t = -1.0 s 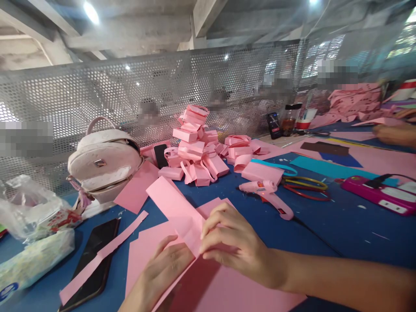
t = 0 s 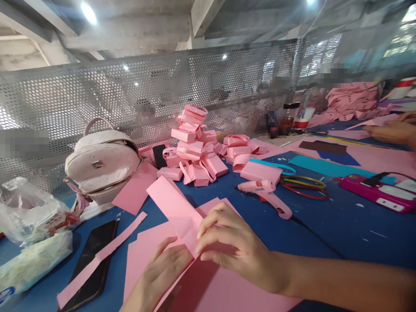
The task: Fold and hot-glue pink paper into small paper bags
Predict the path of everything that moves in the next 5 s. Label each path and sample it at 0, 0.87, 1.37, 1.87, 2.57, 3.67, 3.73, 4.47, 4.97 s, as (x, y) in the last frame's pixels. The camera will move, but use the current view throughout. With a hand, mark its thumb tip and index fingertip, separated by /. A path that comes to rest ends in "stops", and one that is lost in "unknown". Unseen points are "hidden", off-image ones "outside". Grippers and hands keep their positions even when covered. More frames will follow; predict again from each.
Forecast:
folded pink paper sheet: (182, 224) (185, 224) hidden hidden (184, 226) (183, 224) (182, 225) (183, 231) (183, 232)
right hand: (201, 256)/(198, 255) (214, 218)/(225, 226) (209, 225)/(215, 233) (219, 216)/(228, 237) (214, 232)/(213, 242) (210, 232)/(219, 240) (213, 233)/(224, 245) (212, 240)/(212, 245) (213, 245)/(210, 250)

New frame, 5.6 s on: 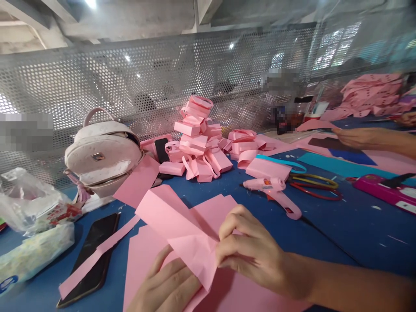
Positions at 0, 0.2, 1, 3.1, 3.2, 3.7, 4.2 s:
folded pink paper sheet: (182, 238) (186, 236) (191, 229) (156, 230) (164, 219) (197, 226) (192, 242)
left hand: outside/(206, 274) outside/(211, 275) outside/(204, 266) (181, 302)/(192, 263) (179, 292)/(194, 257) outside/(218, 295) (170, 247)/(173, 218)
right hand: (222, 258)/(217, 262) (225, 275)/(218, 275) (225, 260)/(218, 258) (221, 268)/(203, 222) (216, 270)/(201, 207) (212, 247)/(204, 194) (213, 232)/(200, 197)

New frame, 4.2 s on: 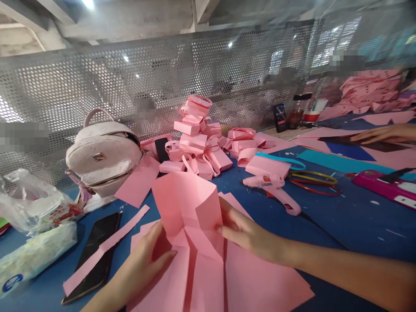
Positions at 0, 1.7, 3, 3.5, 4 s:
folded pink paper sheet: (193, 238) (169, 266) (198, 245) (197, 237) (188, 242)
left hand: (171, 244)/(174, 216) (149, 220)/(148, 215) (190, 191)/(205, 185) (199, 211)/(216, 190) (173, 207)/(200, 178)
right hand: (214, 229)/(200, 195) (212, 215)/(198, 210) (194, 193)/(183, 184) (206, 204)/(193, 194) (208, 208)/(190, 202)

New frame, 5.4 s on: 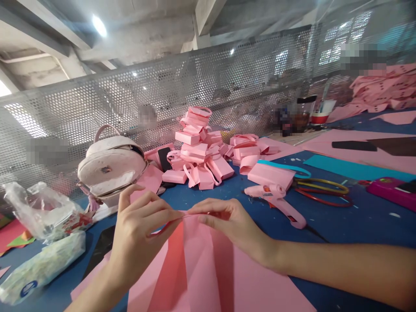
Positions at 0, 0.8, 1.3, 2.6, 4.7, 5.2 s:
folded pink paper sheet: (188, 258) (194, 262) (188, 262) (182, 266) (183, 251) (177, 258)
pink hot glue gun: (275, 198) (275, 198) (275, 198) (275, 198) (264, 190) (239, 197)
left hand: (181, 207)/(184, 220) (187, 213)/(191, 228) (177, 211)/(183, 220) (174, 212)/(184, 215) (150, 221)/(165, 215) (150, 219)/(163, 217)
right hand: (194, 218)/(189, 214) (196, 230)/(195, 226) (197, 223)/(201, 225) (197, 219)/(201, 226) (262, 199)/(259, 202) (235, 210)/(261, 221)

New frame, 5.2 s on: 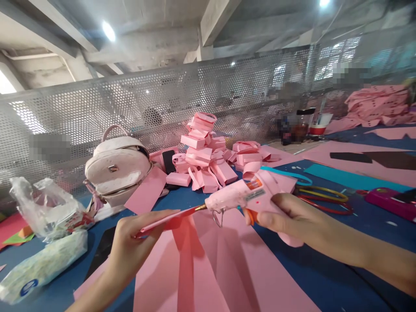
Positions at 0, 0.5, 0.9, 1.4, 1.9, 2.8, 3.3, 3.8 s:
pink hot glue gun: (254, 198) (253, 205) (253, 207) (252, 203) (253, 205) (262, 199) (266, 196) (267, 195)
right hand: (251, 210)/(274, 222) (250, 212)/(264, 230) (251, 215)/(268, 232) (252, 210)/(268, 229) (255, 212)/(274, 234) (263, 208)/(280, 231) (266, 203)/(288, 229) (266, 202)/(285, 222)

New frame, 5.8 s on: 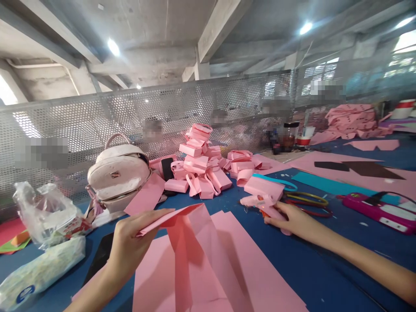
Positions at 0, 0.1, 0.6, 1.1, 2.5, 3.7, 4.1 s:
folded pink paper sheet: (194, 251) (195, 253) (199, 265) (196, 264) (207, 236) stops
pink hot glue gun: hidden (266, 209) (273, 216) (273, 216) hidden hidden hidden
left hand: (163, 216)/(173, 213) (163, 218)/(174, 215) (164, 224)/(175, 220) (161, 228)/(177, 222) outside/(185, 213) (189, 292)/(186, 222) (193, 281)/(186, 219)

